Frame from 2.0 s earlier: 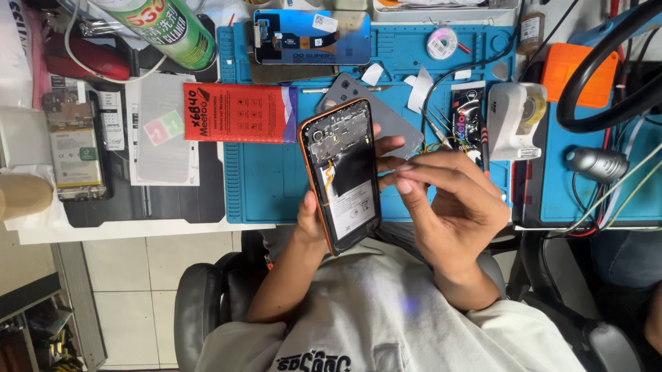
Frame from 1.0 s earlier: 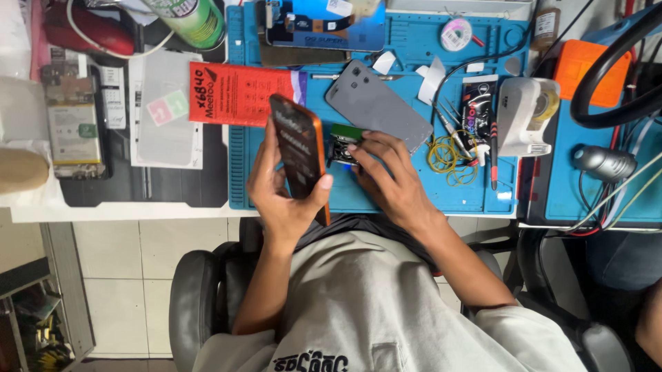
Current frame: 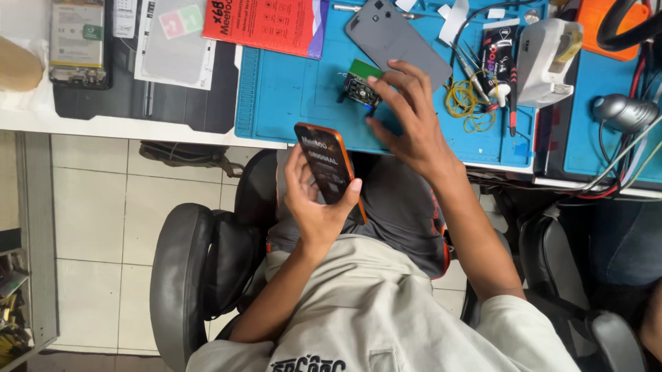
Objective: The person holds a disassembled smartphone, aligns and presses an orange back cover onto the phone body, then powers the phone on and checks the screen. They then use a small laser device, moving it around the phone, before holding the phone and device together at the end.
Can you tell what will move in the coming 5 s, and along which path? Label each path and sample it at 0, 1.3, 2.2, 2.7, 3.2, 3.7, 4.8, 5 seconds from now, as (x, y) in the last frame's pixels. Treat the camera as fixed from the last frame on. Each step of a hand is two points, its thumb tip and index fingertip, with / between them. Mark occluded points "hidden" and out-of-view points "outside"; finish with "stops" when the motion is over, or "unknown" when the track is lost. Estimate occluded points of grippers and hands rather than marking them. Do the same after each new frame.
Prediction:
orange-framed smartphone: (329, 172) (319, 124) (328, 124) (327, 127) (292, 119) (319, 112) (438, 41) (435, 38)
small black and green fan lamp device: (362, 86) (371, 81) (372, 62) (361, 73) (349, 80) (342, 80) (353, 61) (353, 61)
left hand: (359, 181)/(304, 141) (354, 133)/(289, 91) (364, 134)/(299, 89) (364, 139)/(300, 93) (324, 129)/(260, 85) (341, 125)/(293, 72) (416, 70)/(449, 8) (421, 88)/(442, 1)
right hand: (371, 120)/(370, 79) (382, 103)/(374, 63) (374, 98)/(380, 47) (375, 85)/(369, 55) (352, 128)/(353, 61) (349, 121)/(351, 58) (427, 74)/(451, 33) (428, 80)/(453, 39)

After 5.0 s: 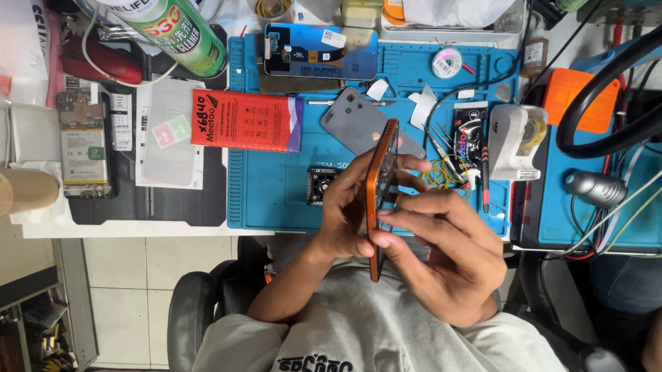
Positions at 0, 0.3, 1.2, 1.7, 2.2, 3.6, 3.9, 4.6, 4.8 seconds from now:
orange-framed smartphone: (382, 196) (383, 193) (387, 213) (386, 207) (384, 196) (373, 191) (370, 192) (366, 184) (364, 186)
left hand: (367, 255)/(394, 141) (378, 252)/(376, 136) (342, 241)/(427, 164) (364, 253)/(406, 146) (401, 255)/(359, 141) (400, 244)/(334, 145) (400, 242)/(326, 146) (373, 201)/(351, 127) (374, 196)/(353, 130)
right hand: (377, 234)/(394, 208) (381, 230)/(403, 206) (387, 244)/(409, 235) (375, 246)/(401, 233) (395, 230)/(419, 220) (407, 214)/(425, 208) (416, 203)/(425, 203) (399, 210)/(393, 207) (399, 218)/(393, 213)

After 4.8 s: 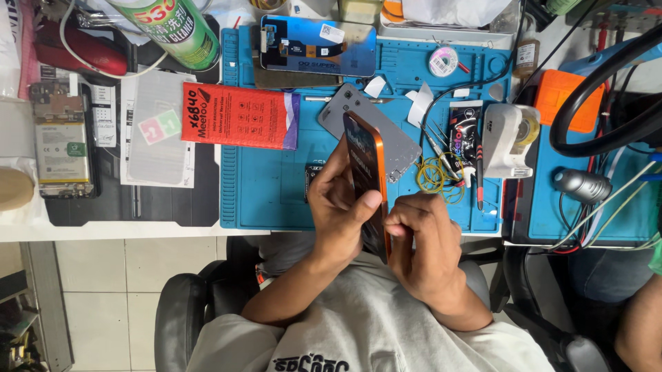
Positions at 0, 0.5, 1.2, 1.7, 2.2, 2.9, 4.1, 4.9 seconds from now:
orange-framed smartphone: (367, 184) (339, 174) (321, 177) (315, 175) (339, 169) (361, 181) (395, 192) (387, 191)
left hand: (380, 194)/(354, 127) (336, 165)/(333, 118) (324, 181)/(318, 120) (330, 189)/(308, 120) (362, 194)/(321, 114) (392, 210)/(338, 127) (423, 230)/(338, 145) (419, 224)/(333, 143)
right hand: (402, 216)/(397, 211) (426, 217)/(436, 214) (432, 67)/(441, 69) (415, 50)/(429, 51) (417, 94)/(408, 77) (404, 195)/(369, 112) (435, 206)/(418, 123) (422, 215)/(403, 116)

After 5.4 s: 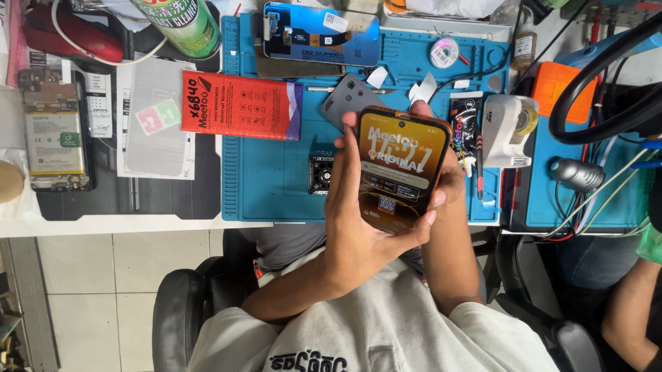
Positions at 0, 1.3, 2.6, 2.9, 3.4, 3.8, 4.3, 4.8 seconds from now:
orange-framed smartphone: (398, 178) (380, 162) (397, 173) stops
left hand: (430, 210)/(348, 133) (411, 186)/(328, 112) (424, 219)/(354, 126) (428, 221)/(356, 128) (430, 221)/(360, 127) (430, 218)/(364, 125) (432, 220)/(364, 125) (431, 202)/(367, 120)
right hand: (429, 200)/(417, 103) (428, 166)/(419, 93) (436, 186)/(437, 118) (436, 188)/(437, 122) (451, 187)/(446, 123) (447, 173)/(445, 122) (449, 174)/(442, 124) (450, 179)/(431, 117)

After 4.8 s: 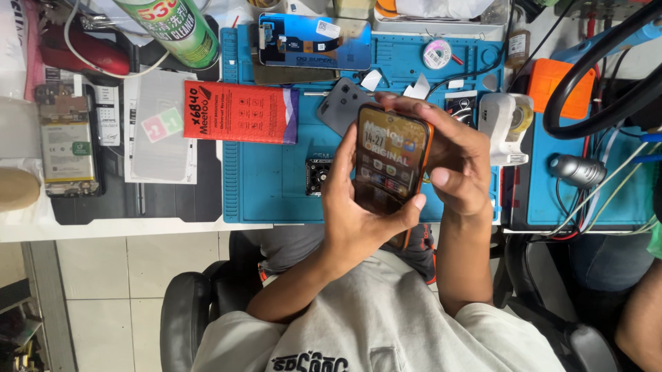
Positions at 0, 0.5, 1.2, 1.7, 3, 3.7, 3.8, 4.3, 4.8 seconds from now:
orange-framed smartphone: (389, 170) (362, 162) (333, 167) (240, 139) (317, 149) (337, 150) (335, 150) (339, 156) (343, 156)
orange phone back cover with grey inside: (344, 104) (344, 104) (344, 104) (366, 126) (446, 117) (461, 130) (461, 130) (445, 138) (377, 154)
left hand: (420, 199)/(357, 121) (382, 185)/(337, 106) (280, 209)/(356, 105) (192, 146)/(249, 96) (263, 152)/(328, 93) (307, 158)/(327, 98) (307, 158)/(327, 97) (313, 196)/(326, 107) (280, 218)/(330, 124)
right hand: (436, 175)/(415, 115) (393, 242)/(396, 121) (349, 245)/(457, 174) (409, 142)/(418, 141) (498, 131)/(430, 105) (499, 167)/(445, 115) (500, 166)/(444, 120) (465, 189)/(443, 133) (365, 204)/(395, 153)

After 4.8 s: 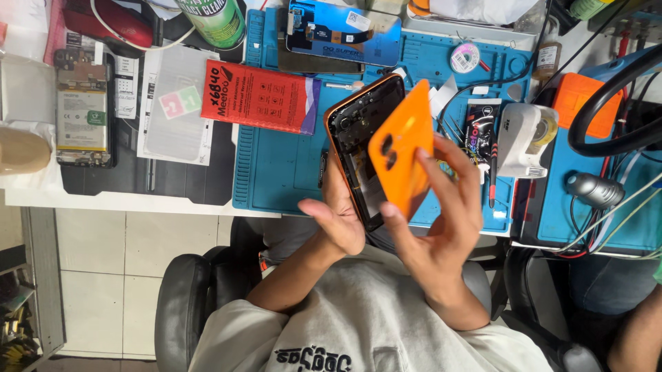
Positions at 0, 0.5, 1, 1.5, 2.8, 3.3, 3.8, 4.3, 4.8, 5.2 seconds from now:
orange-framed smartphone: (366, 151) (376, 155) (377, 154) (380, 155) (401, 185) (419, 187) (460, 196) (482, 232) (474, 239) (468, 248)
orange phone back cover with grey inside: (403, 152) (384, 150) (383, 149) (385, 151) (402, 186) (422, 187) (474, 202) (498, 244) (487, 252) (480, 261)
left hand: (298, 207)/(354, 117) (306, 211)/(357, 129) (310, 212)/(368, 136) (324, 190)/(379, 141) (361, 179)/(390, 170) (384, 171)/(391, 159) (481, 165)/(461, 169) (518, 208)/(497, 211) (511, 218)/(490, 215) (512, 219)/(475, 230)
right hand: (382, 202)/(420, 153) (357, 196)/(388, 155) (359, 198)/(390, 156) (355, 198)/(389, 159) (436, 158)/(446, 111) (453, 141)/(454, 123) (488, 148)/(474, 128) (520, 187)/(514, 165) (523, 192)/(515, 177) (496, 181)/(481, 165)

